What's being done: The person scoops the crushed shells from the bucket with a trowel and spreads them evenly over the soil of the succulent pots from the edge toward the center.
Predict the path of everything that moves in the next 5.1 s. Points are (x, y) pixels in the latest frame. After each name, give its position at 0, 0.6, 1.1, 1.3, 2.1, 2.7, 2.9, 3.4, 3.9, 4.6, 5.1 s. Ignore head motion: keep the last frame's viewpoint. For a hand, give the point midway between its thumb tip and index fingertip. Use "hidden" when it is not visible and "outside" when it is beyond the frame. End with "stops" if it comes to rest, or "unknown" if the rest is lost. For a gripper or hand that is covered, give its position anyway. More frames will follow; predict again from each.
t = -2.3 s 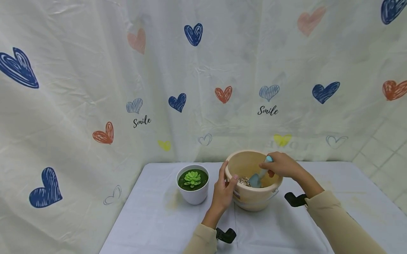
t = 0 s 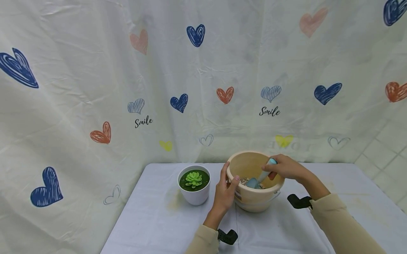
light blue trowel: (262, 176) (262, 176) (260, 175) (260, 175) (261, 172) (264, 170) (267, 170) (272, 168) (274, 167) (278, 167) (278, 161)
right hand: (268, 171) (268, 170) (269, 168) (269, 168) (273, 165) (279, 163) (281, 162) (290, 161) (293, 161) (299, 159) (299, 153)

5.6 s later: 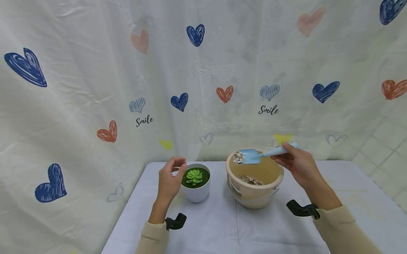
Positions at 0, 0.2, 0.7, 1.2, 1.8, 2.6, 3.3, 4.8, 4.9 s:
light blue trowel: (265, 154) (258, 155) (237, 158) (226, 158) (217, 159) (214, 161) (210, 164) stops
left hand: (191, 163) (183, 166) (185, 172) (191, 178) (195, 180) (201, 180) stops
right hand: (287, 145) (278, 145) (257, 148) (244, 150) (234, 151) (229, 153) (223, 156) (220, 158) (220, 158)

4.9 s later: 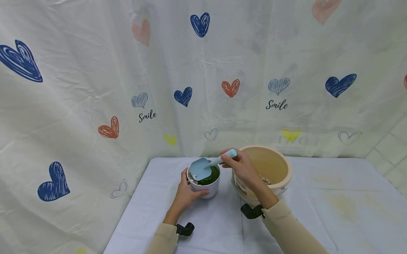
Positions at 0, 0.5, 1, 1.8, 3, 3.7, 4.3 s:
light blue trowel: (213, 163) (213, 163) (214, 161) (261, 146) (270, 164) (266, 168) (265, 169)
left hand: (205, 179) (203, 178) (202, 177) (198, 175) (245, 166) stops
right hand: (226, 156) (225, 156) (228, 154) (283, 141) (279, 156) (274, 160) (273, 161)

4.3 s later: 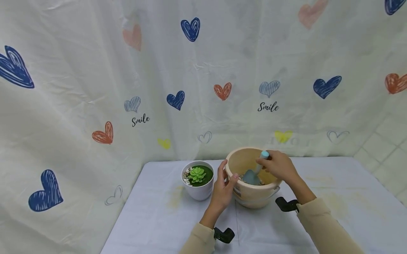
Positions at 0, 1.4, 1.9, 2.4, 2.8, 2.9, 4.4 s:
light blue trowel: (257, 169) (257, 170) (257, 168) (258, 165) (259, 164) (261, 163) (267, 156)
right hand: (264, 162) (265, 158) (267, 156) (270, 153) (274, 152) (277, 151) (288, 147)

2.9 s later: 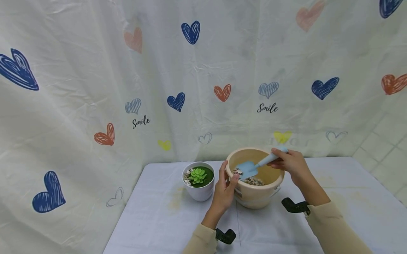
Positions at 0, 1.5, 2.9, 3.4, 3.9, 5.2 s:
light blue trowel: (261, 163) (267, 157) (226, 161) (223, 164) (222, 165) (217, 168)
left hand: (237, 168) (236, 172) (189, 180) (198, 181) stops
right hand: (277, 152) (288, 148) (244, 152) (239, 154) (237, 156) (232, 158)

